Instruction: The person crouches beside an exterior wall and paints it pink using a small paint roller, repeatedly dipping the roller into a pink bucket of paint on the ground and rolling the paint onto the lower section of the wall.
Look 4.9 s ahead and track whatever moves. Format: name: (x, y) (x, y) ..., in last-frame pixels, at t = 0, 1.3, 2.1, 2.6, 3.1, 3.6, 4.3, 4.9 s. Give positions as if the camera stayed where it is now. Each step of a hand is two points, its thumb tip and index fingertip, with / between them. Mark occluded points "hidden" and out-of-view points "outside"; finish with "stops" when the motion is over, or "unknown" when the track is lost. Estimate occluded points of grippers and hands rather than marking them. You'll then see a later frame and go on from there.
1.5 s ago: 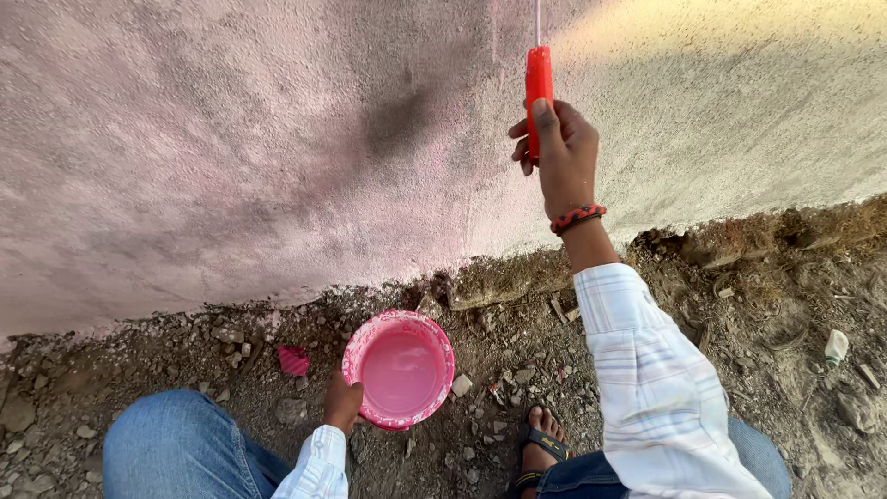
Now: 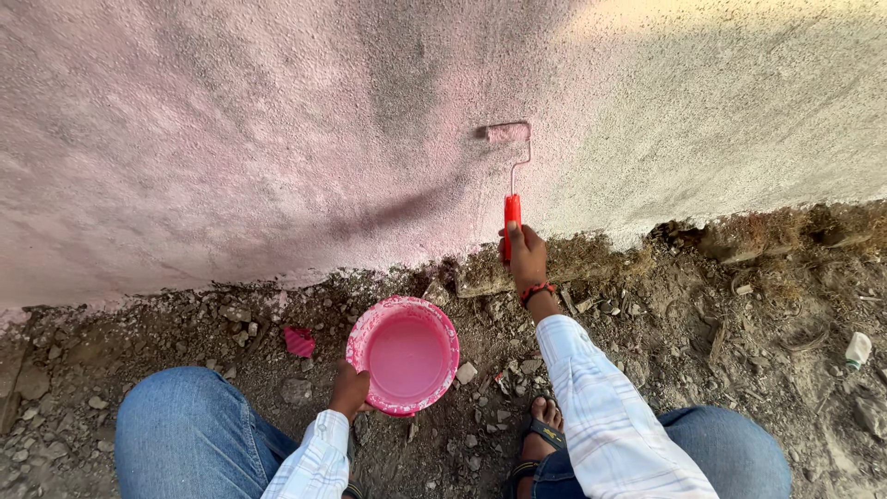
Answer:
small paint roller with red handle: (513, 197) (557, 115) (521, 165) (507, 256) (496, 272) (488, 251) (509, 238) (506, 239)
left hand: (367, 370)/(348, 358) (368, 368)/(350, 357) (365, 372)/(347, 362) (365, 374)/(340, 362) (366, 375)/(331, 360) stops
right hand: (512, 219)/(500, 233) (556, 147)/(538, 161) (517, 187)/(504, 194) (501, 256)/(495, 280) (492, 274)/(486, 302) (490, 246)/(478, 273) (515, 234)/(510, 249) (512, 245)/(504, 249)

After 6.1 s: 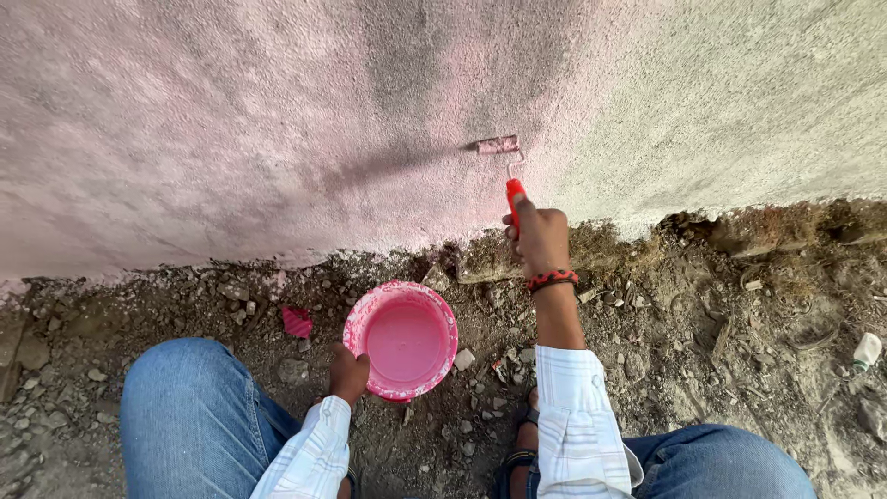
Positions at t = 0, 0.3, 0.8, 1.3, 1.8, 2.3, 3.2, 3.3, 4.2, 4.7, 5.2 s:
small paint roller with red handle: (514, 183) (504, 193) (495, 215) (495, 202) (508, 190) (520, 198) (516, 210) (523, 177) (564, 94) (560, 137) (557, 117)
left hand: (365, 350)/(327, 337) (366, 346)/(342, 334) (371, 349)/(353, 330) (364, 358)/(332, 341) (362, 361)/(332, 343) (361, 361)/(343, 347) (362, 358)/(344, 343) (363, 359)/(341, 344) stops
right hand: (520, 196)/(507, 222) (503, 204)/(495, 231) (490, 221)/(483, 240) (495, 212)/(479, 219) (510, 202)/(493, 209) (522, 211)/(506, 219) (519, 221)/(506, 230) (524, 194)/(511, 205) (562, 125)/(528, 148) (565, 156)/(548, 181) (561, 141)/(539, 172)

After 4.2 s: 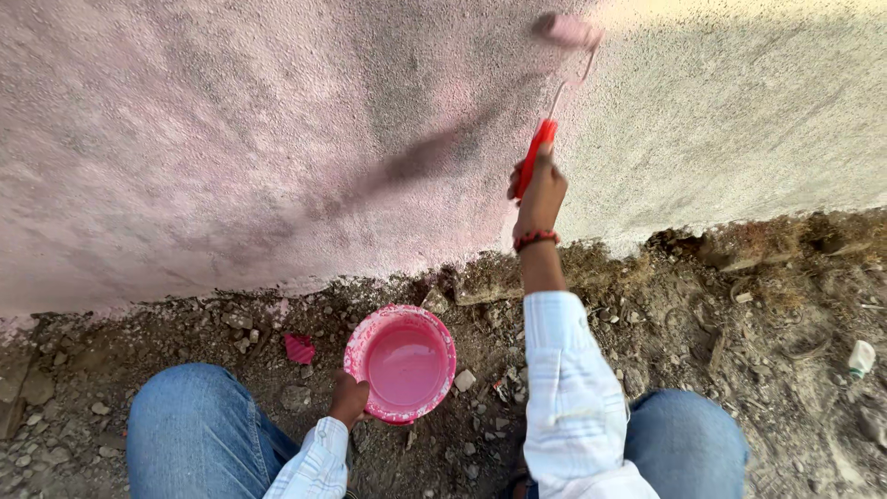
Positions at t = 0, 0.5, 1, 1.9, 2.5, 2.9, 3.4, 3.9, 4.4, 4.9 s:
small paint roller with red handle: (547, 123) (547, 162) (543, 144) (611, 25) outside outside outside (391, 59) (562, 97) (558, 137)
right hand: (548, 151)/(518, 174) (552, 180)/(538, 204) (548, 166)/(529, 195) (622, 43)/(612, 77) outside/(653, 1) outside/(621, 4) (742, 20)/(794, 10) (404, 81)/(449, 85) (569, 115)/(598, 115) (562, 156)/(585, 165)

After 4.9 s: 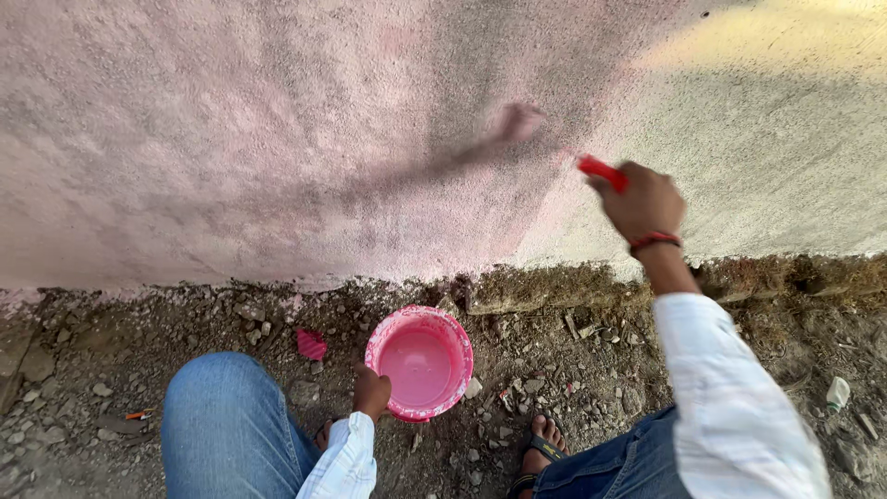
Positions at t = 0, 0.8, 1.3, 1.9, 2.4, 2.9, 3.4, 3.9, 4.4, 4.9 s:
small paint roller with red handle: (583, 162) (429, 381) (447, 368) (473, 349) (478, 359) (476, 360) (471, 362) (466, 359) (505, 221) (706, 75)
left hand: (384, 372)/(359, 361) (389, 375)/(365, 365) (390, 377)/(358, 363) (389, 373)/(365, 364) (388, 374)/(365, 365) (387, 374)/(364, 365) (385, 375)/(362, 365) (385, 376)/(361, 367) (377, 376)/(353, 367) (369, 378)/(332, 365)
right hand: (587, 179)/(607, 190) (425, 381)/(433, 379) (432, 377)/(436, 382) (493, 360)/(484, 342) (490, 366)/(483, 352) (487, 369)/(474, 356) (486, 371)/(478, 359) (481, 371)/(477, 360) (536, 239)/(526, 221) (718, 103)/(715, 78)

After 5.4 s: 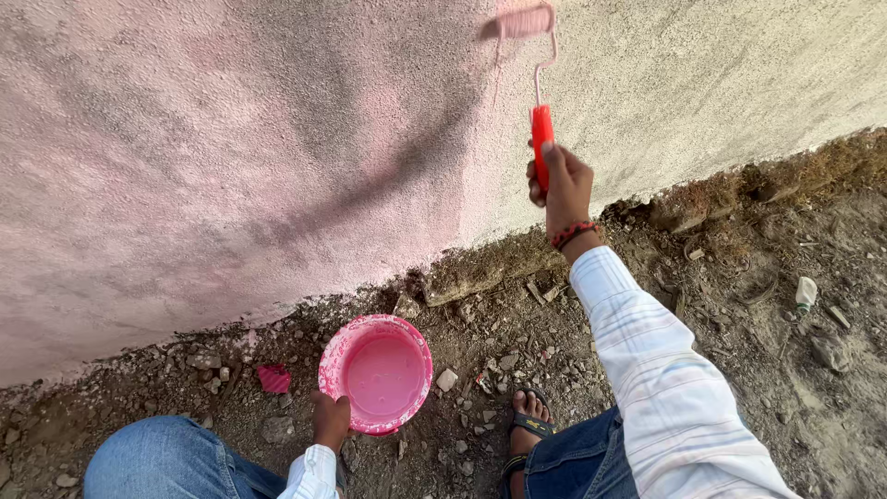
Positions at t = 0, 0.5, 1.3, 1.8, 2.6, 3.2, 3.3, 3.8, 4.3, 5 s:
small paint roller with red handle: (541, 109) (541, 86) (553, 62) (529, 142) (508, 209) (494, 176) (493, 207) (476, 142) (477, 253) (497, 274)
right hand: (548, 140)/(528, 143) (550, 121)/(529, 127) (559, 96)/(539, 110) (533, 162)/(517, 169) (513, 227)/(503, 234) (497, 198)/(484, 202) (496, 225)/(485, 235) (482, 171)/(470, 179) (481, 266)/(472, 283) (499, 280)/(493, 297)

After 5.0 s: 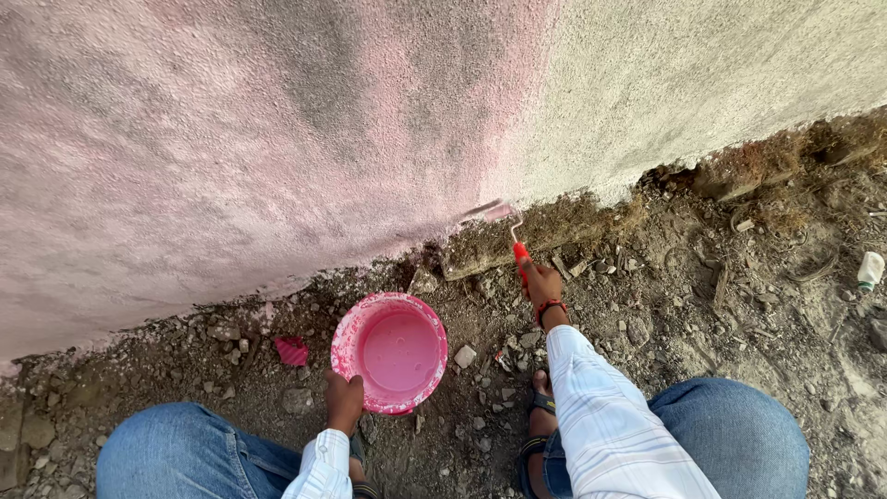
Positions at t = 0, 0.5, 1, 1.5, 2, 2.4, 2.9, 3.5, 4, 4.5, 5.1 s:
small paint roller with red handle: (520, 247) (516, 210) (506, 227) (544, 153) (518, 197) (549, 128) (543, 147) (562, 110) (565, 123) (572, 123) (560, 125)
right hand: (522, 253)/(515, 270) (521, 220)/(517, 216) (512, 233)/(510, 234) (568, 162)/(555, 167) (525, 193)/(520, 198) (572, 144)/(557, 158) (553, 164)/(548, 175) (578, 144)/(564, 146) (585, 143)/(574, 143) (589, 148)/(577, 159) (570, 146)/(555, 150)

